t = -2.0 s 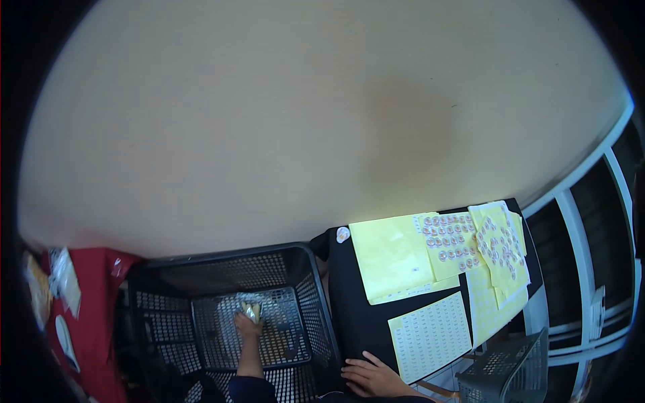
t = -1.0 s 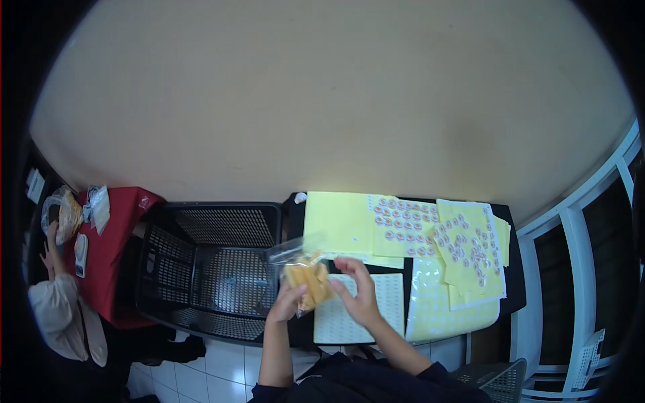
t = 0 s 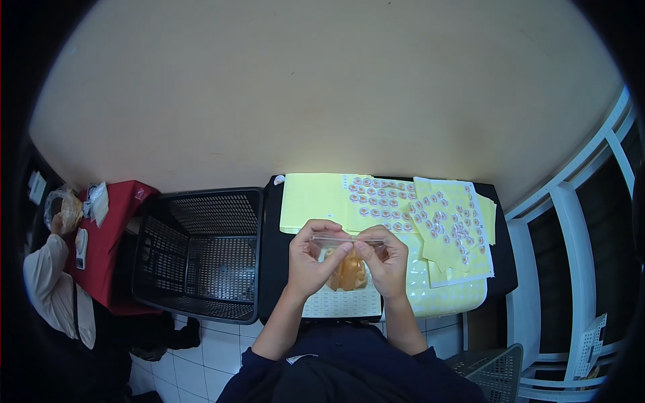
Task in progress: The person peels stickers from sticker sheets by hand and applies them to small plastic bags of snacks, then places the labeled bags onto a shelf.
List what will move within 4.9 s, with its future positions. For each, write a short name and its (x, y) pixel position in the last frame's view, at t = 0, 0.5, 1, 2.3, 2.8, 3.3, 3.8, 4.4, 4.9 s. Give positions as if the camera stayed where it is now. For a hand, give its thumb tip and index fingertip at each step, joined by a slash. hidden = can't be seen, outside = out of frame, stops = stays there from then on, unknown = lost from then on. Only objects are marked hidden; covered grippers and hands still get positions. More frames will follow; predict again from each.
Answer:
clear zip bag of yellow snack sticks: (347, 266) (328, 263) (332, 253) (299, 251) (258, 261) (285, 267) (286, 255) stops
left hand: (349, 248)/(338, 228) (327, 248)/(314, 218) (333, 237)/(317, 206) (273, 241)/(247, 204) (236, 244)/(212, 211) (286, 275)/(281, 245) (283, 255)/(289, 244) stops
right hand: (355, 248)/(357, 239) (333, 248)/(335, 242) (339, 239)/(342, 232) (314, 231)/(311, 229) (271, 243)/(270, 240) (303, 248)/(303, 241) (369, 214)/(372, 209) (367, 212)/(369, 211) (363, 209)/(368, 209)

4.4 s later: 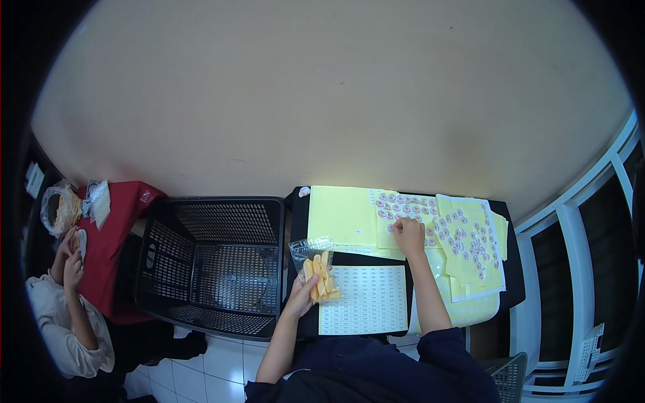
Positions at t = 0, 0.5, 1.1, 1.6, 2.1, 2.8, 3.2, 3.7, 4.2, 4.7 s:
clear zip bag of yellow snack sticks: (317, 272) (317, 271) (324, 258) (324, 262) (323, 256) (326, 252) (327, 252) stops
round pink logo sticker: (391, 229) (388, 227) (342, 255) (330, 263) (324, 256) (330, 258) (331, 256) (332, 261) stops
left hand: (315, 274)/(319, 261) (317, 274)/(319, 262) (332, 273)/(317, 247) (332, 276)/(317, 250) (324, 263)/(313, 243) (333, 269)/(318, 244) (335, 270)/(321, 246) (332, 264)/(323, 245) (327, 259)/(323, 246) (326, 257)/(323, 250)
right hand: (395, 228)/(397, 228) (391, 226)/(395, 226) (346, 248)/(345, 246) (331, 258)/(328, 258) (328, 254)/(331, 239) (339, 259)/(344, 256) (338, 259)/(344, 257) (340, 256)/(355, 238) (336, 260)/(353, 237) (333, 265)/(350, 236)

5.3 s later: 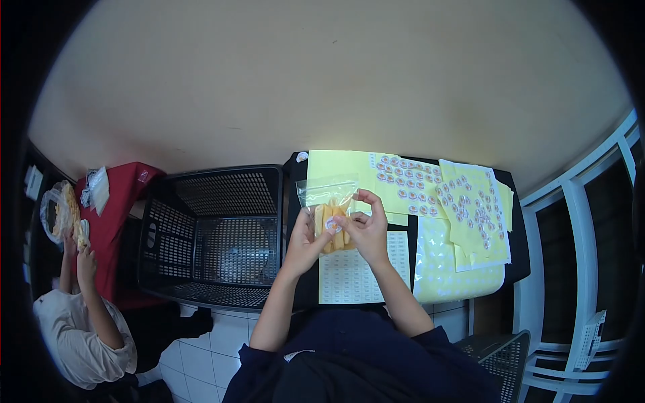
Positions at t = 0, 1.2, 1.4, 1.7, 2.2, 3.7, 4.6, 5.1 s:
clear zip bag of yellow snack sticks: (331, 218) (289, 240) (299, 235) (304, 232) (304, 228) (332, 235) (336, 241) (338, 242)
left hand: (333, 228)/(325, 208) (278, 231)/(297, 231) (286, 224)/(306, 225) (291, 219)/(311, 221) (290, 216)/(309, 216) (343, 245)/(335, 223) (352, 253)/(338, 217) (352, 254)/(337, 215)
right hand: (337, 218)/(357, 193) (338, 246)/(334, 231) (338, 247)/(336, 230) (334, 247)/(330, 233) (332, 243)/(328, 238) (347, 221)/(341, 215) (336, 225)/(340, 196) (337, 226)/(343, 195)

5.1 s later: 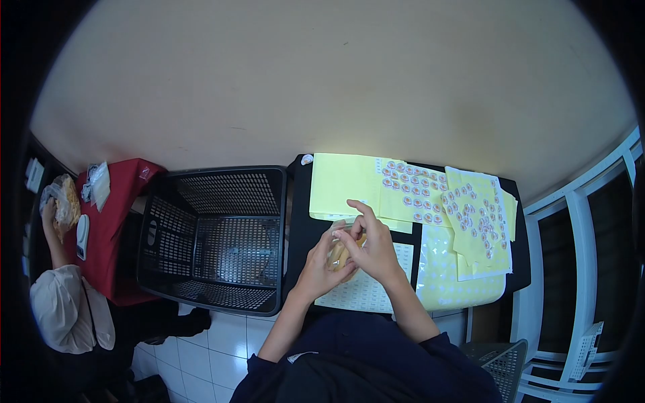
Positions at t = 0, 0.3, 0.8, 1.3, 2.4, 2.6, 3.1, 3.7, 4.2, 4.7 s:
clear zip bag of yellow snack sticks: (342, 251) (344, 253) (348, 256) (352, 260) (510, 379) hidden hidden hidden hidden (460, 369)
left hand: (356, 263)/(342, 223) (359, 265)/(343, 224) (361, 264)/(341, 223) (356, 265)/(346, 231) (457, 311)/(465, 281) (455, 304)/(461, 281) (419, 295)/(420, 275) (385, 294)/(387, 272) (365, 287)/(365, 265) (425, 339)/(434, 323)
right hand: (341, 235)/(349, 204) (344, 234)/(356, 199) (368, 227)/(391, 200) (362, 268)/(394, 234) (501, 390)/(501, 387) (456, 386)/(455, 382) (466, 376)/(466, 374) (515, 357)/(516, 359) (520, 321)/(525, 320) (455, 362)/(460, 360)

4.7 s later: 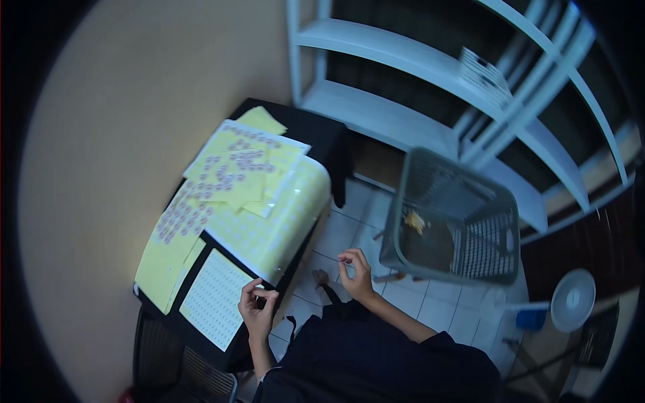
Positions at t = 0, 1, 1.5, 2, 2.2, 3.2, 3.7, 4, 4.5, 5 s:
clear zip bag of yellow snack sticks: (414, 222) (414, 222) (411, 221) (445, 221) (460, 218) (549, 185) (525, 115) (521, 107) stops
left hand: (275, 293)/(260, 280) (414, 255)/(394, 239) (409, 249)/(390, 239) (419, 243)/(408, 227) (443, 237)/(430, 220) (531, 228)/(520, 216) (482, 270)/(474, 265) stops
right hand: (343, 263)/(342, 257) (440, 238)/(443, 231) (413, 233)/(418, 216) (442, 227)/(440, 224) (459, 228)/(461, 215) (545, 198)/(546, 187) (525, 114)/(526, 111) (519, 110)/(523, 106) (520, 106)/(522, 101) (522, 106)/(528, 104)

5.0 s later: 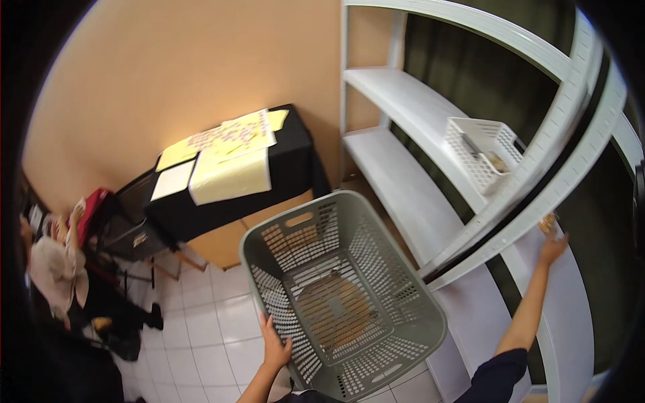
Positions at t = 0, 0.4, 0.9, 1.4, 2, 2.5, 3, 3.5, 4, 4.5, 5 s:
clear zip bag of yellow snack sticks: (548, 224) (535, 229) hidden hidden hidden hidden hidden hidden hidden hidden hidden
clear zip bag of yellow snack sticks: hidden hidden (141, 236) (141, 236) (141, 236) (141, 236) (144, 237) (146, 215) (131, 169) (143, 149) (138, 150)
left hand: (289, 339)/(271, 317) (286, 338)/(269, 318) (194, 329)/(191, 317) (157, 294)/(157, 289) (124, 214)/(123, 211) (139, 232)/(137, 228) (143, 242)/(141, 233) (146, 218)/(146, 212) (127, 172)/(138, 170) (141, 151)/(148, 148) (141, 144)/(140, 142)
right hand: (555, 228)/(567, 231) (487, 273)/(495, 268) (183, 305)/(183, 303) (178, 231)/(180, 227) (150, 206)/(159, 214) (146, 195)/(151, 203) (154, 202)/(162, 210) (155, 204)/(163, 216) (137, 182)/(140, 189) (148, 141)/(148, 142) (143, 142)/(144, 141)

